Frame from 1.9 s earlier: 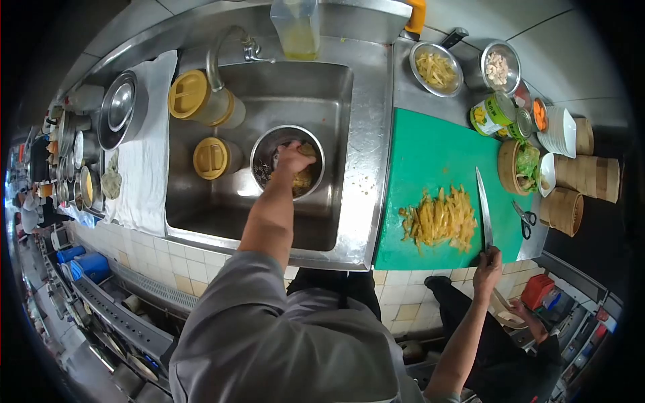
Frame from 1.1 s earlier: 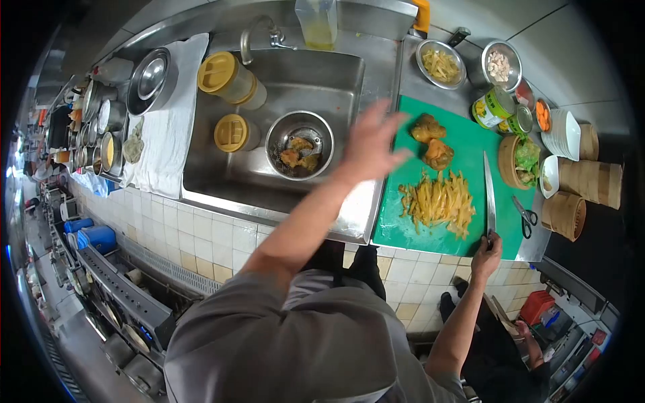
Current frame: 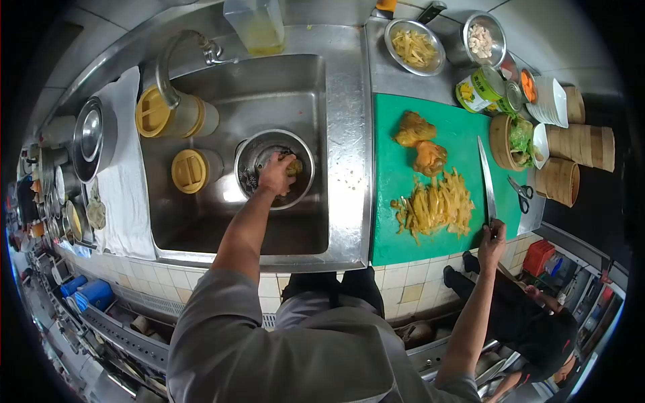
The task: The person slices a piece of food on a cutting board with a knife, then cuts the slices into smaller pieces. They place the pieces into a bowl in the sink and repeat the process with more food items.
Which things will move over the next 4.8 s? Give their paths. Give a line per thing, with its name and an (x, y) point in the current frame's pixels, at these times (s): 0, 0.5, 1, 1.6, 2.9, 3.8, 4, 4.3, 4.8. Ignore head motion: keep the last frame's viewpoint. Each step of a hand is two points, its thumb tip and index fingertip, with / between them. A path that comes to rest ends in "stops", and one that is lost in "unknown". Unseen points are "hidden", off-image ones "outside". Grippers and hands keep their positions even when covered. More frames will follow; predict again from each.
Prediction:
long kitchen knife: (488, 185) (491, 190) (489, 221) (460, 226) (391, 260) (437, 240) (489, 231) (480, 224) (470, 221)
pile of yellow vegetable strips: (435, 207) (435, 207) (435, 207) (449, 192) (345, 155) (271, 170) stops
orange-tan pickled vegetable chunk: hidden (364, 158) (447, 148) stops
small brown pickled vegetable chunk: hidden (375, 98) (463, 128) stops
olive-brown pickled vegetable chunk: (293, 167) (364, 112) (472, 142) stops
left hand: (293, 178)/(294, 156) (395, 126)/(386, 87) (466, 145)/(460, 119) (478, 229)/(482, 196) (384, 206)/(373, 194) (362, 216)/(357, 198) (426, 234)/(432, 215) (418, 192)/(412, 173) (437, 201)/(437, 194)
right hand: (487, 226)/(492, 220) (493, 228)/(499, 220) (489, 253)/(492, 242) (458, 252)/(464, 236) (395, 274)/(397, 243) (458, 287)/(460, 265) (486, 269)/(492, 252) (478, 256)/(484, 240) (473, 253)/(477, 236)

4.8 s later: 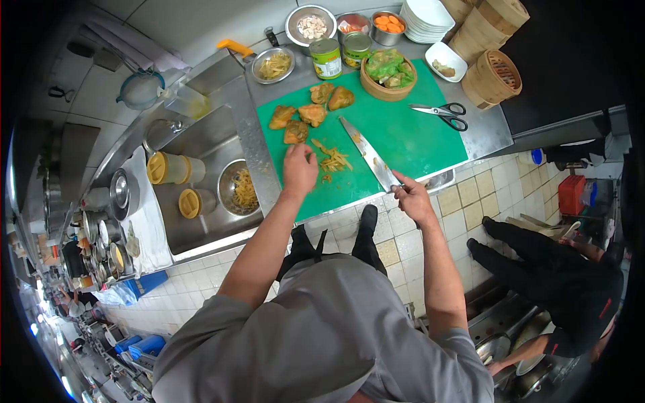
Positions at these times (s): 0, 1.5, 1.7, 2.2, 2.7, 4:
long kitchen knife: (371, 158) (337, 198) (333, 206) (318, 212) (244, 204) (349, 186)
small bunch of yellow vegetable scraps: (333, 159) (321, 177) (316, 176) (303, 171) hidden hidden
left hand: (313, 153)/(312, 148) (325, 170)/(309, 152) (331, 181)/(312, 162) (300, 179)/(290, 163) (234, 179)/(216, 174) (239, 186)/(241, 182)
right hand: (394, 186)/(392, 170) (350, 217)/(349, 202) (343, 219)/(342, 204) (325, 222)/(323, 205) (249, 202)/(242, 190) (375, 218)/(371, 201)

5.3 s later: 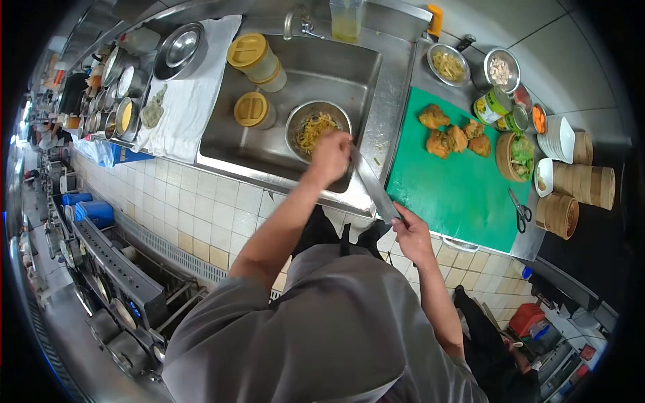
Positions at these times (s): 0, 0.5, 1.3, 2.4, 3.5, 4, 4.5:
long kitchen knife: (372, 186) (414, 196) (449, 219) (470, 225) (499, 200) stops
small greenish-yellow vegetable piece: hidden hidden hidden (321, 146) (443, 196) (450, 197) (447, 200)
left hand: (347, 143)/(350, 137) (336, 137)/(336, 132) (327, 119)/(330, 120) (329, 132)/(330, 135) (434, 201)/(440, 181) (448, 203)/(455, 186) (446, 204)/(447, 187)
right hand: (394, 218)/(395, 201) (423, 247)/(428, 231) (444, 263)/(450, 251) (456, 259)/(464, 251) (453, 204)/(455, 189) (453, 201)/(456, 190) (445, 205)/(443, 200)

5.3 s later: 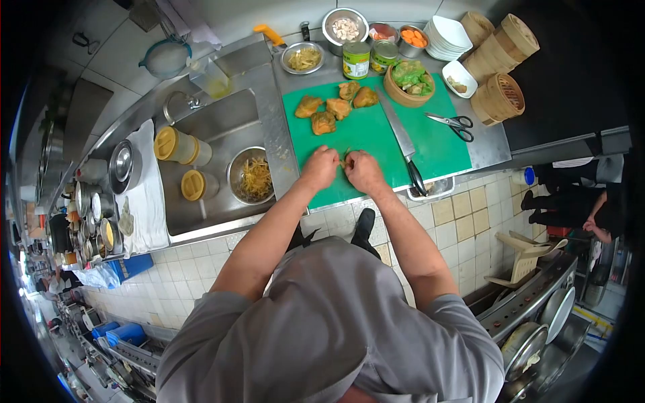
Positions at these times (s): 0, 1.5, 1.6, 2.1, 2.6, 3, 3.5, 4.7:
long kitchen knife: (398, 128) (372, 189) (366, 188) (299, 188) (301, 157) (416, 163) (396, 179) (399, 169)
round brown pickled vegetable chunk: (324, 123) (324, 123) (324, 123) (324, 123) (324, 123) (330, 130) (337, 156) (349, 161)
small greenish-yellow vegetable piece: (343, 162) (350, 163) (348, 164) (277, 175) hidden hidden hidden hidden
left hand: (336, 161)/(334, 158) (353, 169)/(354, 152) (350, 169)/(351, 154) (281, 175)/(277, 168) (253, 169)/(248, 160) (339, 137)/(328, 120) (329, 162)/(328, 153) (355, 167)/(347, 143)
right hand: (350, 162)/(349, 158) (386, 218)/(381, 213) (379, 220)/(374, 215) (334, 209)/(326, 205) (340, 188)/(337, 182) (416, 203)/(416, 206) (410, 206)/(413, 204) (417, 192)/(416, 184)

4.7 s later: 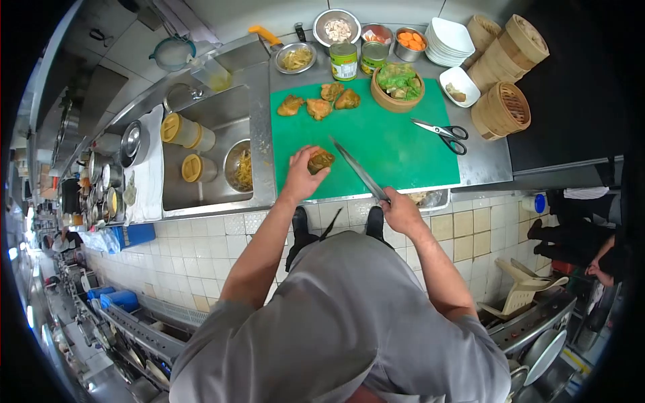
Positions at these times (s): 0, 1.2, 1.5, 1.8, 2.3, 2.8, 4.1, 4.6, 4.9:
long kitchen knife: (361, 173) (333, 173) (334, 179) (324, 167) (334, 180) (321, 165) (346, 174) (334, 182) (322, 170)
round brown pickled vegetable chunk: (321, 161) (312, 160) (314, 161) (315, 159) (315, 161) (309, 162) stops
left hand: (322, 167)/(316, 143) (308, 157)/(307, 150) (310, 156)/(308, 148) (310, 157)/(309, 149) (309, 156)/(307, 150) (306, 160)/(305, 150) (303, 164)/(301, 153) stops
right hand: (384, 200)/(385, 192) (357, 202)/(360, 197) (361, 213)/(364, 206) (343, 195)/(345, 188) (360, 215)/(364, 209) (342, 191)/(341, 183) (374, 212)/(375, 205) (363, 216)/(364, 206) (346, 198)/(345, 190)

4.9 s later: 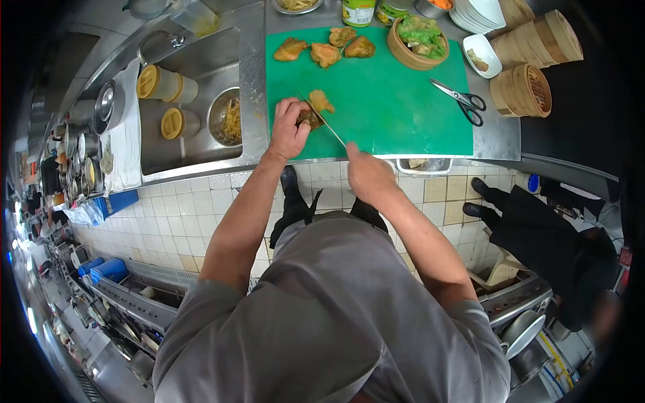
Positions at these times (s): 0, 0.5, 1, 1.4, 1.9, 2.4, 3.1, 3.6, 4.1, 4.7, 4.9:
long kitchen knife: (329, 127) (326, 125) (335, 128) (338, 142) (335, 142) (326, 131) (343, 127) (340, 137) (343, 138) stops
right hand: (357, 162)/(355, 151) (354, 160)/(354, 152) (368, 171)/(365, 160) (377, 191)/(374, 179) (370, 187)/(369, 178) (355, 166)/(353, 157) (370, 163)/(374, 159) (369, 175)/(373, 170) (372, 180)/(377, 174) stops

